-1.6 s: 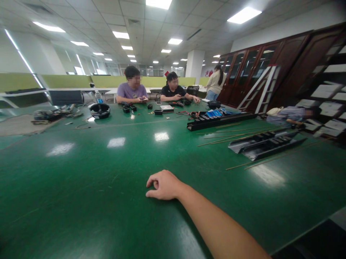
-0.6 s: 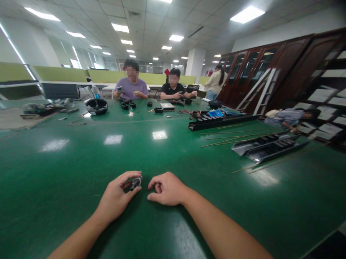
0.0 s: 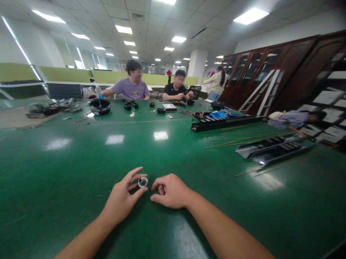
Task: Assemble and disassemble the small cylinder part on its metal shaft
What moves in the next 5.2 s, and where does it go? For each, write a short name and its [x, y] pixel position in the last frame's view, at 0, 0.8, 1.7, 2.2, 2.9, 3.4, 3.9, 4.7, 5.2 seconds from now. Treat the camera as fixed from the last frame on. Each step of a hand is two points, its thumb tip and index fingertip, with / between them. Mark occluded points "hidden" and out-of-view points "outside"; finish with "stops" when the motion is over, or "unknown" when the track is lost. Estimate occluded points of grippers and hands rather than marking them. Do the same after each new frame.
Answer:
left hand: [146, 187]/[143, 169] [146, 184]/[142, 173] [148, 190]/[148, 182] [148, 191]/[149, 182] [148, 190]/[149, 181] [148, 189]/[149, 180] [147, 189]/[148, 180] [146, 188]/[147, 179] [146, 187]/[145, 177]
right hand: [152, 201]/[152, 193] [151, 197]/[151, 187] [154, 191]/[151, 181] [154, 191]/[152, 186] [154, 189]/[152, 187] [154, 188]/[153, 186] [155, 187]/[154, 186] [155, 186]/[155, 183] [157, 185]/[157, 182]

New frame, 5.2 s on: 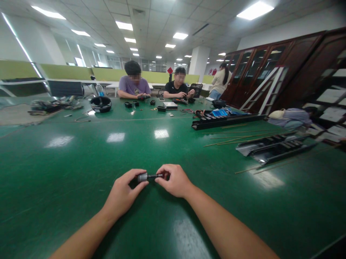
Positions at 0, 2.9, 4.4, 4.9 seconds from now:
right hand: [157, 181]/[157, 178] [156, 182]/[156, 179] [154, 189]/[155, 184] [154, 189]/[155, 184]

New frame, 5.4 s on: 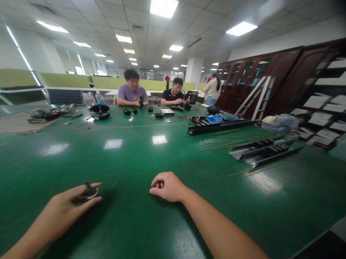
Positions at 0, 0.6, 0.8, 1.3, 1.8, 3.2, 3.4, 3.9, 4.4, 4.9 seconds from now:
small cylinder part with metal shaft: [90, 193] [138, 187] [141, 189] [142, 186] [144, 186] [142, 184] [143, 184] stops
left hand: [101, 198]/[101, 186] [141, 191]/[142, 184] [143, 192]/[145, 185] [144, 191]/[145, 183] [145, 189]/[147, 180] [144, 187]/[145, 174] [145, 188]/[144, 180] [145, 189]/[145, 181] stops
right hand: [151, 192]/[153, 189] [153, 192]/[151, 182] [152, 193]/[149, 181] [151, 196]/[148, 184] [151, 194]/[147, 184] [152, 190]/[149, 176] [152, 190]/[150, 176] [152, 190]/[148, 183] stops

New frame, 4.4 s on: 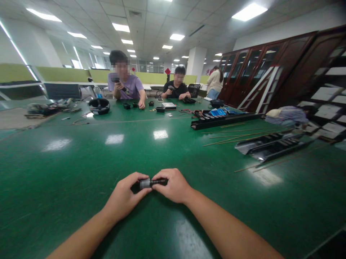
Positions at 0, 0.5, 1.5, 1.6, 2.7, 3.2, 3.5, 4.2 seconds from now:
right hand: [154, 186]/[151, 183] [154, 187]/[152, 184] [155, 185]/[154, 183] [155, 185]/[154, 183] [158, 183]/[156, 181] [159, 183]/[157, 180] stops

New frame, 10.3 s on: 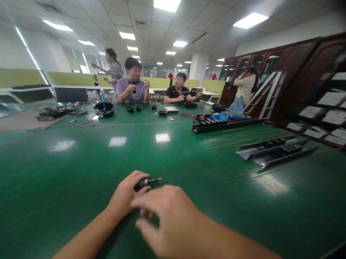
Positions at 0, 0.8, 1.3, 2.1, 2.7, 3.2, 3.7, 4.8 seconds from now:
left hand: [147, 186]/[150, 179] [149, 186]/[149, 179] [150, 188]/[151, 178] [150, 192]/[149, 182] [149, 192]/[147, 185] [149, 191]/[146, 185] [147, 190]/[145, 184] [147, 190]/[145, 182]
right hand: [148, 201]/[139, 194] [158, 189]/[154, 177] [152, 190]/[148, 180] [154, 190]/[150, 186] [153, 191]/[151, 188] [153, 190]/[152, 188] [154, 189]/[153, 187] [155, 188]/[154, 185]

